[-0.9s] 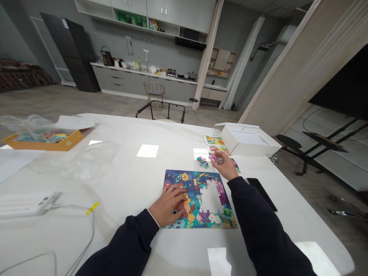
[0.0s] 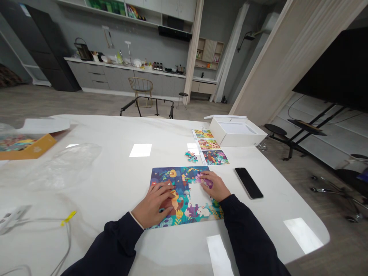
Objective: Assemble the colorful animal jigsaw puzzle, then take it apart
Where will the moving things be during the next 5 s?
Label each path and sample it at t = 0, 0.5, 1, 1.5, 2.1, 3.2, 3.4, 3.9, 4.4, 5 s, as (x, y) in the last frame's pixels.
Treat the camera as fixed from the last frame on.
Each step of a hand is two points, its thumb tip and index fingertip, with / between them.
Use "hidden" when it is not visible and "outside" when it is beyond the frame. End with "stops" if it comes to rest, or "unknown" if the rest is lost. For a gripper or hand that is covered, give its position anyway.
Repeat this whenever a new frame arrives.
purple and teal puzzle piece: (191, 156) (191, 156) (191, 156) (193, 158) (196, 160) (207, 189) stops
right hand: (203, 183)/(198, 179) (202, 183)/(198, 180) (202, 182)/(200, 179) (193, 161)/(192, 154) (190, 163)/(190, 152) (200, 193)/(206, 188) (199, 194)/(206, 188) (200, 194)/(204, 188) (205, 196)/(201, 187) (203, 193)/(204, 185)

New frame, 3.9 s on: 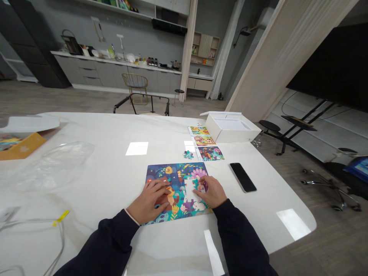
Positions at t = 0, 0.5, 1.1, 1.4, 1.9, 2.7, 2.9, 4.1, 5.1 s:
teal puzzle piece: (189, 154) (189, 154) (189, 154) (189, 154) (189, 154) (189, 154) (189, 154) (189, 152) (191, 183)
right hand: (196, 190)/(200, 184) (200, 191)/(196, 183) (199, 188)/(200, 181) (200, 187)/(200, 180) (200, 185)/(197, 181) (202, 182)/(201, 176) (205, 182)/(202, 176) (189, 157)/(188, 150) (194, 187)/(190, 181)

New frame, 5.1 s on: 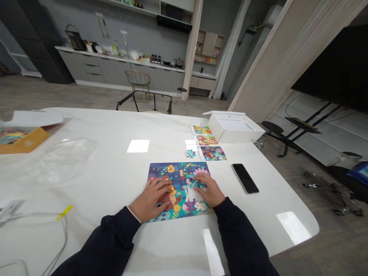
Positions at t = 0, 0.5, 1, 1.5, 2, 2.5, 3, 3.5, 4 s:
teal and white puzzle piece: (191, 153) (191, 153) (191, 153) (190, 153) (192, 153) (196, 160) (194, 195) stops
right hand: (196, 186)/(192, 180) (193, 187)/(188, 184) (194, 186)/(190, 181) (190, 156)/(188, 149) (191, 156)/(190, 151) (193, 163)/(192, 157) (196, 197)/(191, 192) (197, 199)/(190, 195) (198, 198)/(190, 196)

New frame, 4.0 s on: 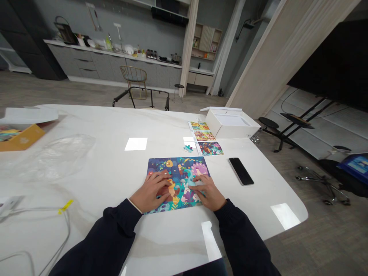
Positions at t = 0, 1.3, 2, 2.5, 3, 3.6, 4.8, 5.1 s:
turquoise puzzle piece: (188, 148) (205, 166) (204, 186) (202, 186) (200, 187) (200, 187) hidden hidden
left hand: (167, 194)/(171, 186) (166, 193)/(172, 186) (167, 193)/(172, 185) (167, 193)/(172, 186) (154, 190)/(155, 177) (148, 188)/(149, 177) (146, 166)/(151, 160) (149, 166)/(151, 164)
right hand: (196, 190)/(188, 188) (205, 170)/(206, 162) (204, 191)/(199, 185) (204, 190)/(198, 183) (209, 182)/(206, 173) (207, 180)/(207, 170) (155, 171)/(155, 163) (154, 171)/(153, 166)

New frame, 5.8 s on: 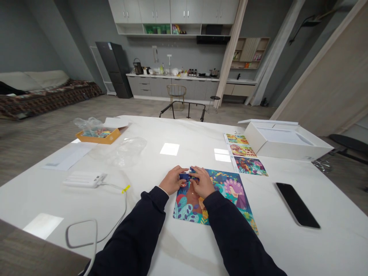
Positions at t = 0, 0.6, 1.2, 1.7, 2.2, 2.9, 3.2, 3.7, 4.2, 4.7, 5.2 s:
stack of blue puzzle pieces: (185, 176) (182, 185) (181, 186) (180, 189) (180, 197) (174, 207) (179, 212) (179, 212) (174, 213) (182, 209) (184, 208)
left hand: (184, 180)/(190, 172) (181, 190)/(187, 179) (181, 190)/(185, 185) (183, 193)/(183, 189) (178, 204)/(185, 193) (174, 216)/(182, 201) (176, 222)/(184, 205) (176, 221)/(182, 206) (179, 224)/(181, 209) (190, 216)/(184, 207) (193, 215)/(186, 205)
right hand: (191, 179)/(187, 174) (192, 185)/(186, 174) (192, 184)/(186, 174) (189, 191)/(187, 184) (182, 213)/(185, 191) (185, 215)/(185, 192) (188, 220)/(185, 192) (187, 221)/(184, 194) (191, 223)/(190, 212) (192, 217)/(188, 212) (192, 225)/(192, 204)

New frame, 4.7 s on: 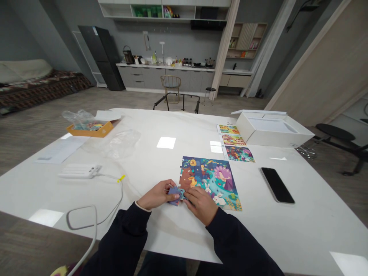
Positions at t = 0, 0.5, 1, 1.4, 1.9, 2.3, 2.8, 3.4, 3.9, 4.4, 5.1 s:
stack of blue puzzle pieces: (174, 192) (176, 192) (175, 193) (185, 191) (188, 191) (185, 194) (197, 198) (199, 199) (209, 199) (211, 200) (219, 196)
left hand: (181, 198)/(176, 191) (183, 196)/(179, 189) (182, 196)/(178, 195) (194, 192)/(192, 189) (198, 194)/(192, 189) (193, 194)/(189, 190) (208, 200)/(201, 196) (208, 200)/(203, 194) (220, 200)/(211, 195) (222, 202)/(214, 198) (230, 200)/(220, 191)
right hand: (184, 200)/(180, 196) (184, 206)/(184, 189) (193, 205)/(192, 193) (195, 200)/(192, 189) (194, 205)/(194, 189) (202, 204)/(202, 194) (205, 200)/(205, 195) (214, 205)/(213, 195) (217, 207)/(215, 192) (225, 206)/(223, 194) (229, 210)/(229, 192)

